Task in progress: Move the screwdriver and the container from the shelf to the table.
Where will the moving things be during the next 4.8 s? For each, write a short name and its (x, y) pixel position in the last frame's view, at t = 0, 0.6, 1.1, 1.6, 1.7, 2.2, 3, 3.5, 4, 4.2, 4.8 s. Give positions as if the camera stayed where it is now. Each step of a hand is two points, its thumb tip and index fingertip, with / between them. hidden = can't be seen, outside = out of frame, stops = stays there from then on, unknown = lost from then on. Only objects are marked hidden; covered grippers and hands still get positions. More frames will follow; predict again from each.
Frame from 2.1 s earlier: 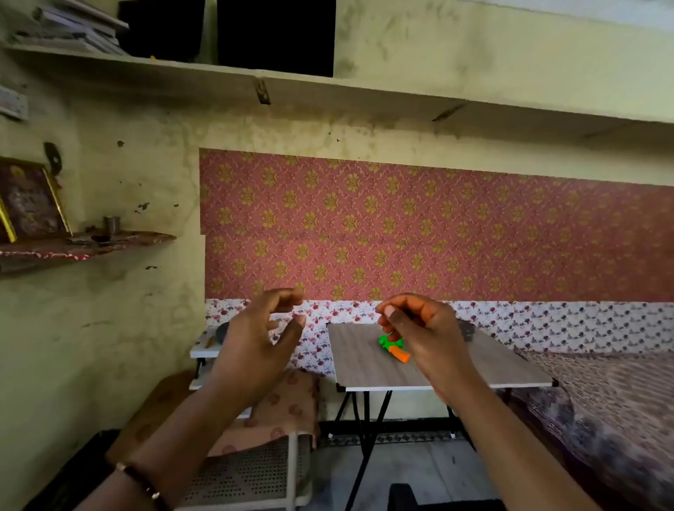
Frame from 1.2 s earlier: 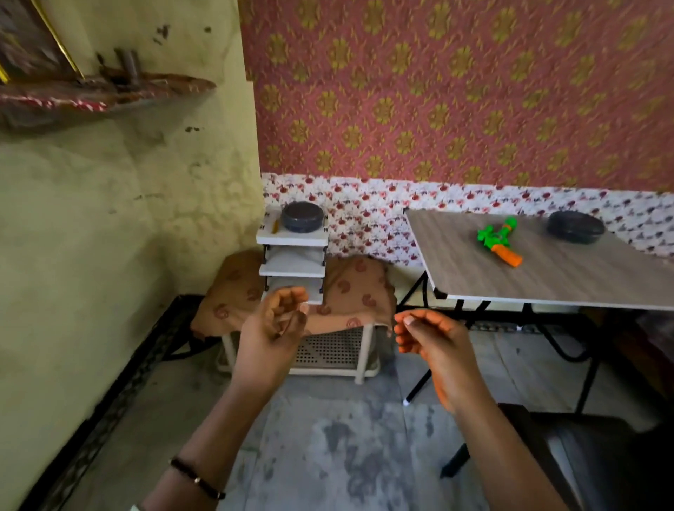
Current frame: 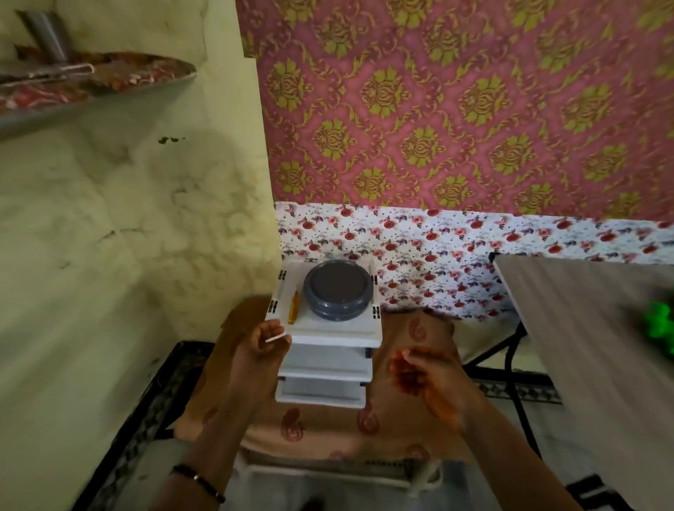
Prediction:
yellow screwdriver: (294, 306) (293, 300) (296, 296) (368, 298) (403, 306) (581, 381) (638, 331) outside outside outside outside
round dark grey lidded container: (338, 289) (334, 283) (340, 287) (445, 305) (486, 320) outside outside outside outside outside outside
left hand: (294, 338)/(283, 329) (297, 306)/(284, 297) (294, 309)/(293, 308) (373, 315)/(371, 309) (414, 325)/(409, 316) (589, 407)/(589, 401) (646, 348)/(646, 339) outside outside outside outside
right hand: (402, 353)/(391, 358) (357, 290)/(359, 290) (358, 291)/(361, 291) (471, 322)/(473, 318) (519, 342)/(522, 338) outside outside outside outside outside outside

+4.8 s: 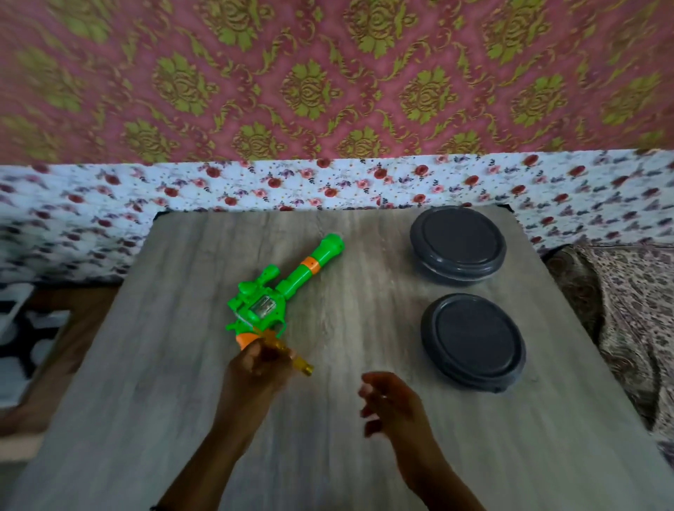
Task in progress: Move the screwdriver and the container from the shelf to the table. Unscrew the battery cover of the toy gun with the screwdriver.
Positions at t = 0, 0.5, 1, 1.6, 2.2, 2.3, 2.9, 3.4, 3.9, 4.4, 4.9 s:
yellow screwdriver: (284, 352) (313, 328) (333, 322) (335, 337) (302, 362) (301, 365) (298, 377) (296, 379) (295, 385) (297, 393) (305, 388)
green and orange toy gun: (268, 303) (266, 304) (273, 291) (272, 281) (277, 277) (278, 277) (279, 282) (279, 277) (278, 282) (284, 278) (289, 284)
left hand: (299, 354)/(291, 357) (275, 336)/(252, 335) (277, 338)/(254, 336) (245, 324)/(246, 321) (231, 320)/(268, 306) (229, 319)/(267, 303) (235, 322)/(267, 330) (231, 322)/(269, 310) (231, 327)/(273, 316) (238, 326)/(280, 312) (243, 329)/(287, 327)
right hand: (363, 387)/(360, 386) (327, 342)/(324, 344) (351, 336)/(352, 338) (353, 341)/(350, 340) (320, 361)/(313, 359) (319, 364)/(313, 361) (312, 378)/(311, 372) (308, 380)/(309, 374) (309, 384)/(306, 377) (304, 394)/(307, 384) (309, 377)/(318, 385)

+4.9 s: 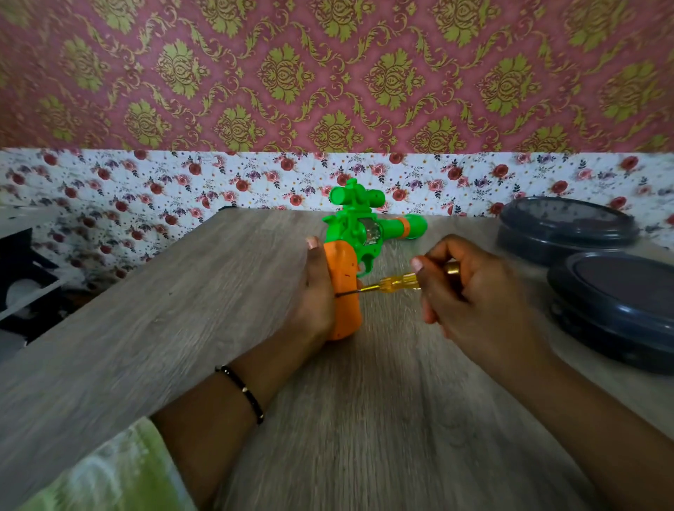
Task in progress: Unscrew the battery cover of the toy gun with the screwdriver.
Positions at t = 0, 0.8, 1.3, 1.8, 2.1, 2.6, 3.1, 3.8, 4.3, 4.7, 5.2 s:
yellow screwdriver: (400, 282) (393, 294) (393, 293) (385, 293) (394, 293) (386, 292) (388, 292) (392, 286) (391, 286) (396, 285) (399, 287)
left hand: (309, 238)/(360, 263) (308, 237)/(352, 259) (308, 237)/(348, 258) (305, 237)/(345, 258) (306, 236)/(346, 258) (304, 236)/(349, 259) (304, 237)/(345, 252) (301, 234)/(344, 249) (302, 234)/(350, 255) (307, 236)/(340, 254) (309, 234)/(342, 251)
right hand: (412, 255)/(420, 280) (400, 269)/(405, 292) (391, 291)/(399, 292) (383, 293)/(387, 294) (404, 267)/(411, 301) (385, 300)/(389, 293) (387, 289)/(399, 293) (394, 283)/(401, 288) (396, 281)/(410, 289) (405, 260)/(416, 293) (414, 261)/(422, 293)

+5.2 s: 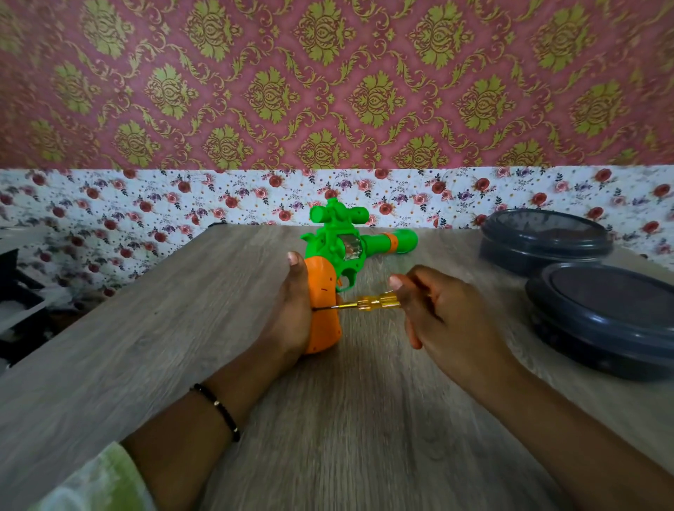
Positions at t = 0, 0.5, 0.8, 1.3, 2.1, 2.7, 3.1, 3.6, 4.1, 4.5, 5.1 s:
right hand: (389, 277)/(400, 308) (384, 283)/(396, 311) (380, 283)/(387, 307) (380, 280)/(390, 303) (366, 310)/(384, 313) (377, 292)/(395, 299) (387, 277)/(400, 309) (381, 279)/(397, 309) stops

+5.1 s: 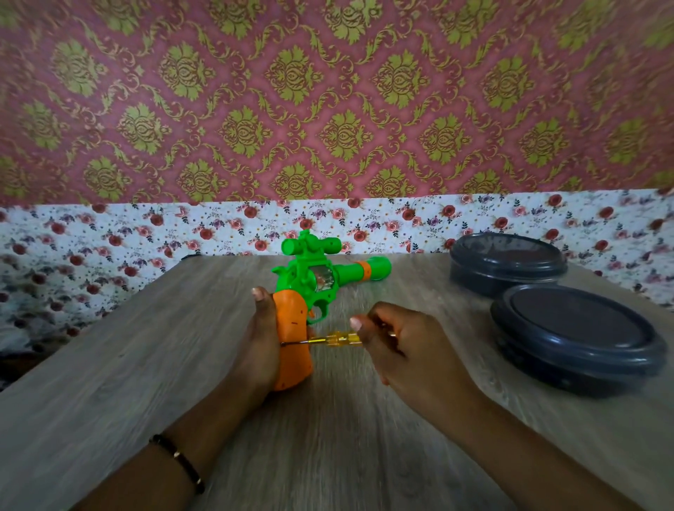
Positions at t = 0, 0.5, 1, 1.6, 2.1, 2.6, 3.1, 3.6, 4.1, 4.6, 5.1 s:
left hand: (259, 288)/(305, 303) (257, 291)/(299, 303) (258, 290)/(301, 301) (256, 286)/(307, 305) (256, 283)/(304, 295) (254, 284)/(305, 304) (255, 284)/(291, 292) (252, 283)/(292, 295) (257, 286)/(303, 299) (254, 280)/(293, 290) (260, 288)/(299, 295)
right hand: (349, 316)/(364, 344) (344, 323)/(361, 344) (347, 322)/(366, 345) (343, 328)/(358, 340) (350, 313)/(371, 347) (349, 318)/(360, 342) (337, 334)/(343, 328) (341, 347)/(342, 343) (338, 344)/(338, 339) (341, 336)/(338, 332) (340, 343)/(340, 342)

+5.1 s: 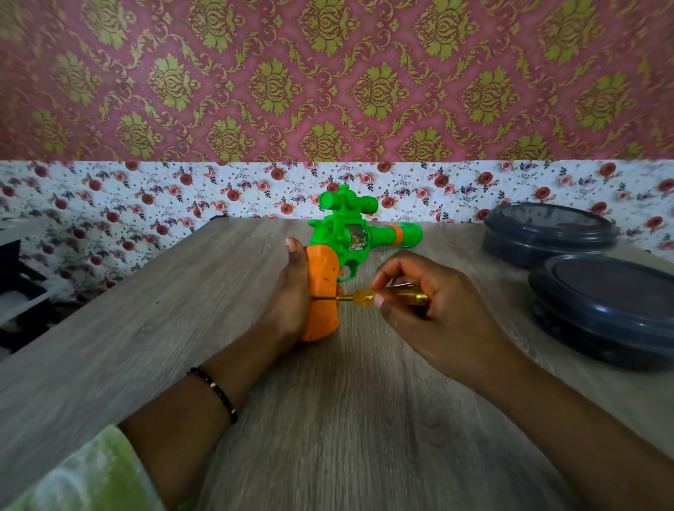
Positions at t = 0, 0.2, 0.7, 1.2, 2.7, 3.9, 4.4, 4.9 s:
left hand: (292, 240)/(328, 254) (290, 236)/(331, 252) (289, 235)/(333, 255) (297, 237)/(334, 251) (294, 236)/(334, 253) (326, 238)/(337, 259) (327, 248)/(336, 260) (307, 227)/(325, 250)
right hand: (373, 297)/(374, 295) (377, 277)/(382, 293) (382, 281)/(381, 295) (381, 273)/(386, 281) (376, 290)/(380, 283) (378, 290)/(377, 286) (376, 274)/(390, 306) (377, 288)/(382, 298)

